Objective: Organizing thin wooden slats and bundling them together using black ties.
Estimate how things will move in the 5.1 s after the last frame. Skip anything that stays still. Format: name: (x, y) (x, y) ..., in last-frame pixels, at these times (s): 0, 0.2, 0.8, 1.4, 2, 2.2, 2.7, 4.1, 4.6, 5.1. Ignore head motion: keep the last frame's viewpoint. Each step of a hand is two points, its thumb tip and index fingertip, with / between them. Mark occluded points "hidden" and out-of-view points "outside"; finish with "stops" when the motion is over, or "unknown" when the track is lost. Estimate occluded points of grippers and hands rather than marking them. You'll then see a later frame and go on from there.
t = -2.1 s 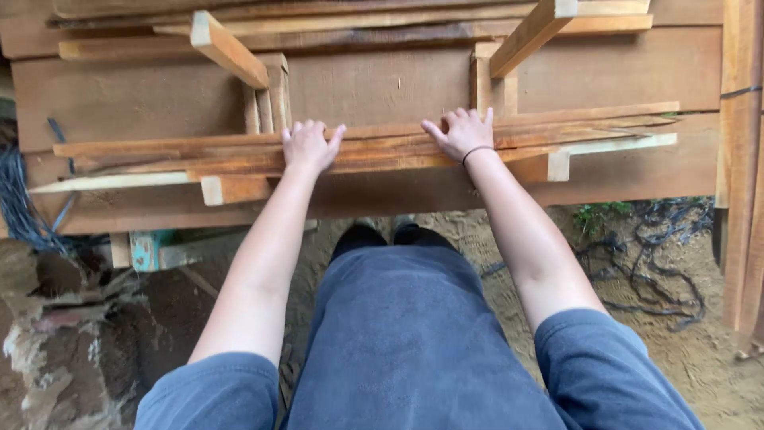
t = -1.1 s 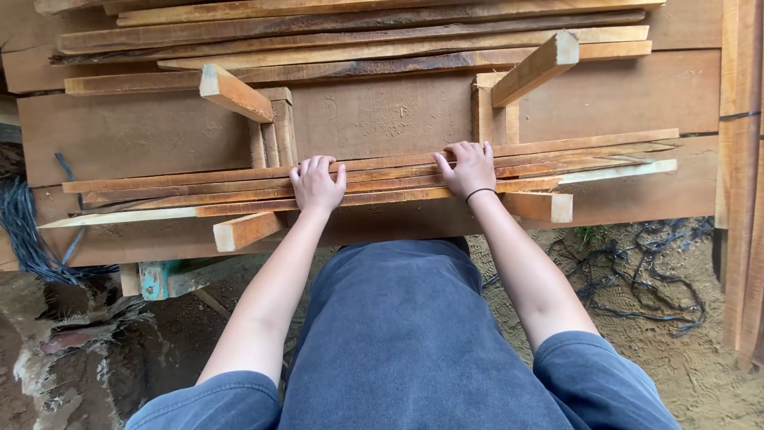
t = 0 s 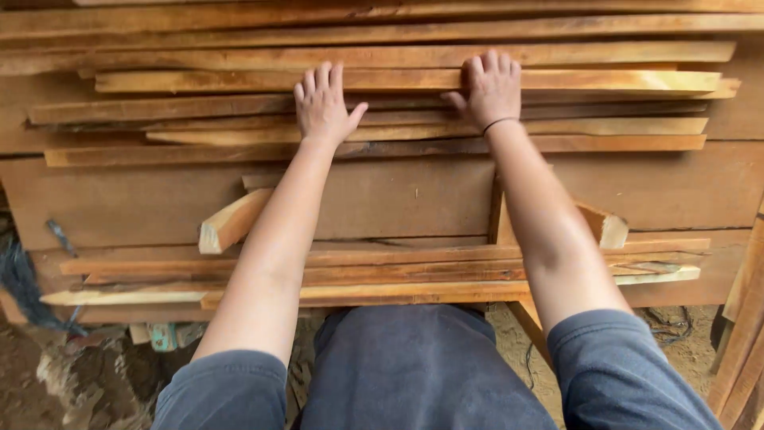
short yellowish wooden slat: (406, 80) (419, 90) (425, 292) (428, 292) (383, 225) (387, 220) (390, 237) (387, 284) (388, 308) (388, 315)
left hand: (362, 103)/(335, 62) (342, 100)/(338, 65) (402, 249)/(372, 217) (378, 283)/(371, 257) (374, 229)/(367, 210) (374, 225)/(367, 209) (382, 229)/(369, 217) (368, 266)/(361, 258) (367, 279)/(359, 281) (365, 290)/(364, 290)
right hand: (447, 92)/(477, 61) (454, 103)/(479, 80) (485, 236)/(509, 229) (458, 262)/(476, 245) (437, 224)/(446, 210) (442, 219)/(450, 212) (430, 239)/(442, 219) (431, 272)/(446, 258) (431, 293)/(449, 292) (432, 304)/(443, 295)

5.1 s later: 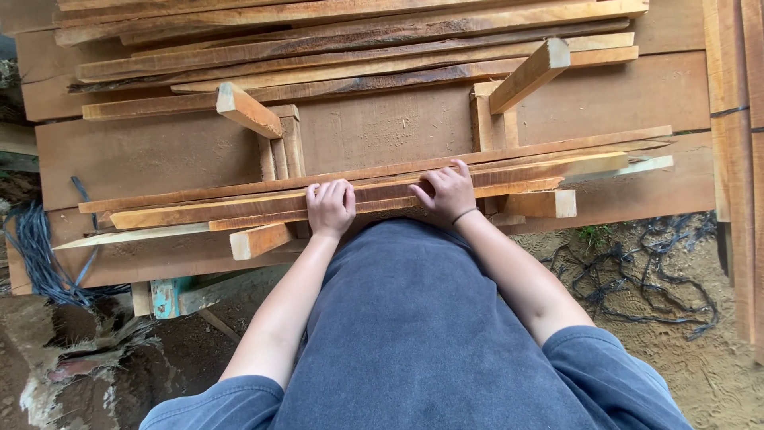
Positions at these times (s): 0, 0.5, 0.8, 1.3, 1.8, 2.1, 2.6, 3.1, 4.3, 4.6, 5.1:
wavy wooden slat with bark edge: (341, 10) (341, 10) (341, 10) (341, 10) (341, 10) (341, 10) (381, 3) (388, 84) (364, 125) (367, 135) (372, 147)
left hand: (351, 187)/(350, 190) (352, 181)/(347, 189) (344, 163)/(339, 172) (343, 153)/(339, 166) (353, 80)/(349, 80) (345, 36)/(339, 5) (346, 24)/outside (356, 100)/(352, 83) (346, 141)/(334, 128) (362, 148)/(347, 130) (360, 150)/(344, 151)
right hand: (414, 185)/(423, 176) (415, 181)/(424, 182) (424, 151)/(437, 157) (429, 137)/(441, 148) (415, 62)/(430, 50) (411, 22)/outside (420, 4)/outside (454, 86)/(472, 68) (423, 126)/(437, 122) (420, 135)/(434, 120) (421, 144)/(440, 138)

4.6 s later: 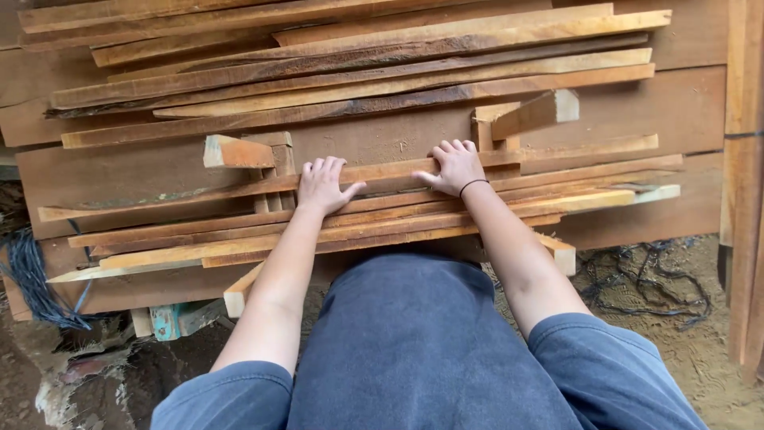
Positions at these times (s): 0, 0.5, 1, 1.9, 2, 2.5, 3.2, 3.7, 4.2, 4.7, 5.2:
wavy wooden slat with bark edge: (364, 173) (370, 186) (368, 198) (372, 201) (369, 208) (370, 225) (365, 227) (365, 228) (365, 220) stops
long straight wooden slat: (346, 6) (346, 6) (346, 6) (346, 6) (346, 6) (346, 6) (346, 6) (346, 6) (346, 6) (364, 8) (362, 34)
left hand: (359, 186)/(343, 165) (357, 190)/(340, 188) (346, 195)/(342, 193) (348, 200)/(335, 195) (345, 200)/(336, 201) (348, 213)/(339, 216) (352, 217)/(345, 218) (348, 207)/(343, 225) (347, 127)/(341, 131) (320, 39)/(310, 14) (315, 50)/(313, 32)
right hand: (418, 174)/(433, 157) (420, 182)/(438, 173) (423, 194)/(442, 180) (432, 188)/(440, 182) (434, 188)/(443, 186) (430, 213)/(446, 210) (431, 212)/(441, 210) (430, 192)/(443, 202) (414, 117)/(427, 117) (429, 18)/outside (445, 29)/(451, 11)

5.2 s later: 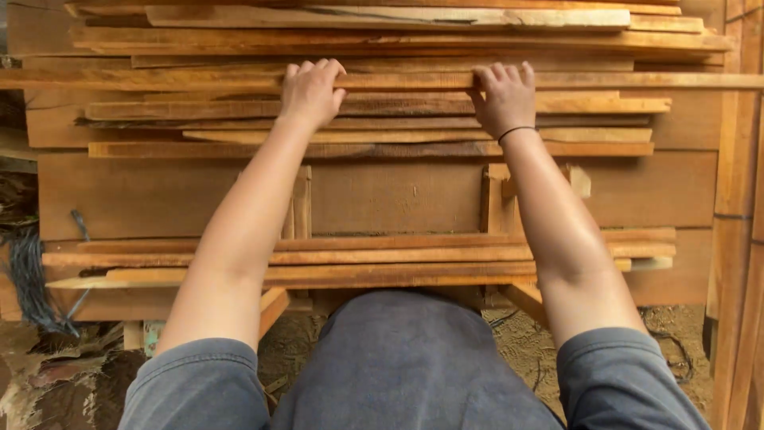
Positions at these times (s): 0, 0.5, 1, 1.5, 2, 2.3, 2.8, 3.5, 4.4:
long straight wooden slat: (388, 81) (402, 207) (393, 205) (383, 195) (382, 200) (384, 210) (387, 222) (387, 233) (379, 250)
left hand: (340, 90)/(340, 72) (336, 214)/(323, 196) (330, 213)/(335, 194) (345, 199)/(351, 190) (370, 200)/(361, 192) (368, 213)/(356, 199) (369, 222)/(353, 214) (358, 223)/(355, 220) (368, 250)/(359, 239)
right hand: (468, 84)/(475, 68) (498, 206)/(498, 189) (460, 213)/(465, 196) (441, 205)/(444, 190) (433, 201)/(443, 189) (430, 214)/(444, 197) (422, 221)/(438, 215) (428, 227)/(443, 222) (425, 256)/(438, 242)

